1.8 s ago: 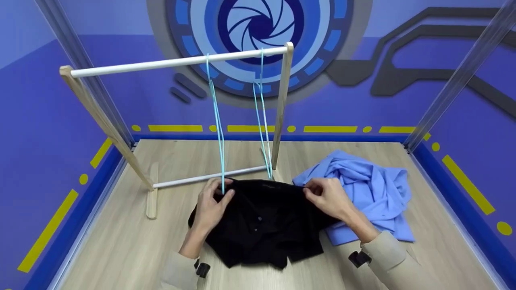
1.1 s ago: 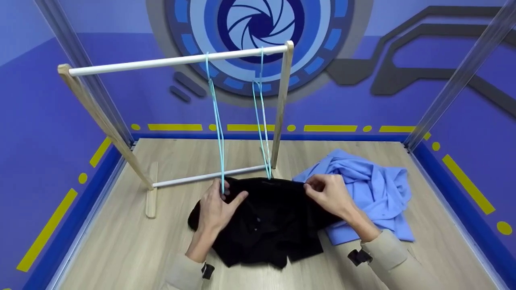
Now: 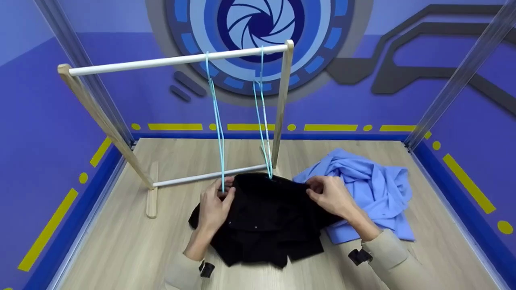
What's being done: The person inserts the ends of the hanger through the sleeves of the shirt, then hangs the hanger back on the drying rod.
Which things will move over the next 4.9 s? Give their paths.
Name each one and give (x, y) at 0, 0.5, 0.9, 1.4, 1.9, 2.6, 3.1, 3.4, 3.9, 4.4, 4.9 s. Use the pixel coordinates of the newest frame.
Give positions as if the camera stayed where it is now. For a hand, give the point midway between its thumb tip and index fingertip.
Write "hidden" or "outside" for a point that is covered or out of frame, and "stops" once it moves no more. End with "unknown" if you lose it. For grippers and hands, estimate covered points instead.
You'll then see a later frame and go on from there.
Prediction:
left hand: (238, 186) (239, 185) (238, 186) (237, 186) (218, 176) (219, 158) (224, 152) (225, 152) (222, 152) (219, 152) (215, 153)

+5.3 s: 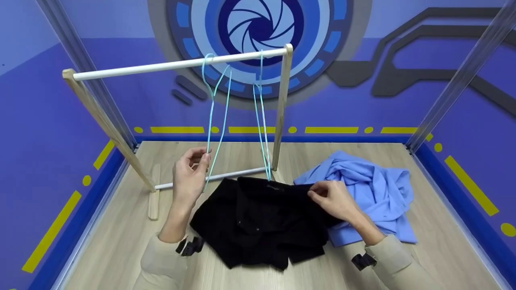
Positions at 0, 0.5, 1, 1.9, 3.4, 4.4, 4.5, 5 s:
light blue wire hanger: (219, 121) (218, 119) (221, 121) (220, 131) (218, 149) (215, 163) (216, 164) (216, 173)
left hand: (212, 155) (209, 157) (202, 160) (197, 165) (185, 181) (178, 190) (178, 190) (178, 195)

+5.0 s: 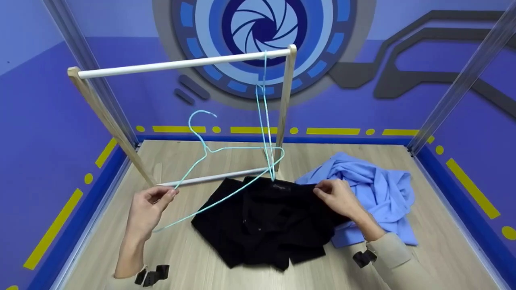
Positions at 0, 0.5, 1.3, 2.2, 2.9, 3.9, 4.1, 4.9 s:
light blue wire hanger: (218, 172) (219, 183) (227, 200) (239, 203) (249, 204) (263, 203) (267, 203) (277, 203)
left hand: (180, 194) (181, 201) (190, 209) (203, 212) (216, 212) (232, 209) (236, 208) (246, 207)

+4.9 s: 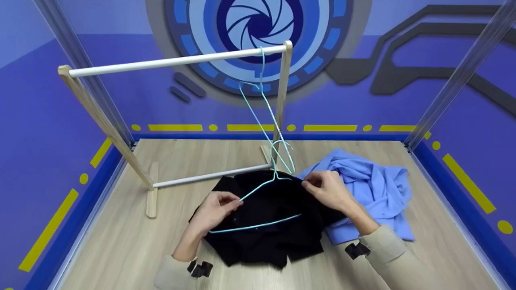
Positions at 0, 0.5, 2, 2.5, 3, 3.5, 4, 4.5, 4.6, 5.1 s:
light blue wire hanger: (275, 201) (279, 200) (288, 198) (289, 199) (291, 199) stops
left hand: (244, 205) (249, 204) (256, 202) (257, 203) (258, 205) (259, 207) (255, 202) (244, 191) (244, 193) (246, 199)

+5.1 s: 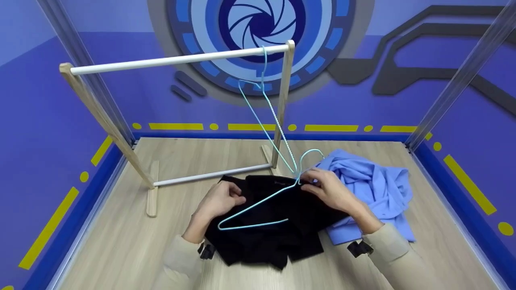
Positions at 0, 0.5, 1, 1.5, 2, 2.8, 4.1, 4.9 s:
left hand: (246, 199) (241, 198) (236, 196) (231, 193) (228, 185) (233, 175) (263, 193) (250, 184)
right hand: (303, 188) (306, 185) (309, 184) (310, 182) (309, 179) stops

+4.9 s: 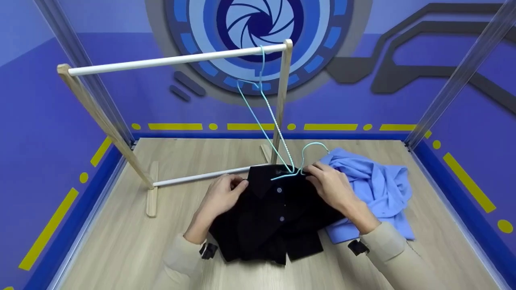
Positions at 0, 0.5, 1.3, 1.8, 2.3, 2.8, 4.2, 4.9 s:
light blue wire hanger: (294, 193) (293, 193) (295, 194) (296, 196) (288, 196) (283, 198) (269, 200) (257, 196)
left hand: (250, 184) (254, 187) (258, 190) (261, 192) (256, 190) (252, 191) (239, 201) (226, 201)

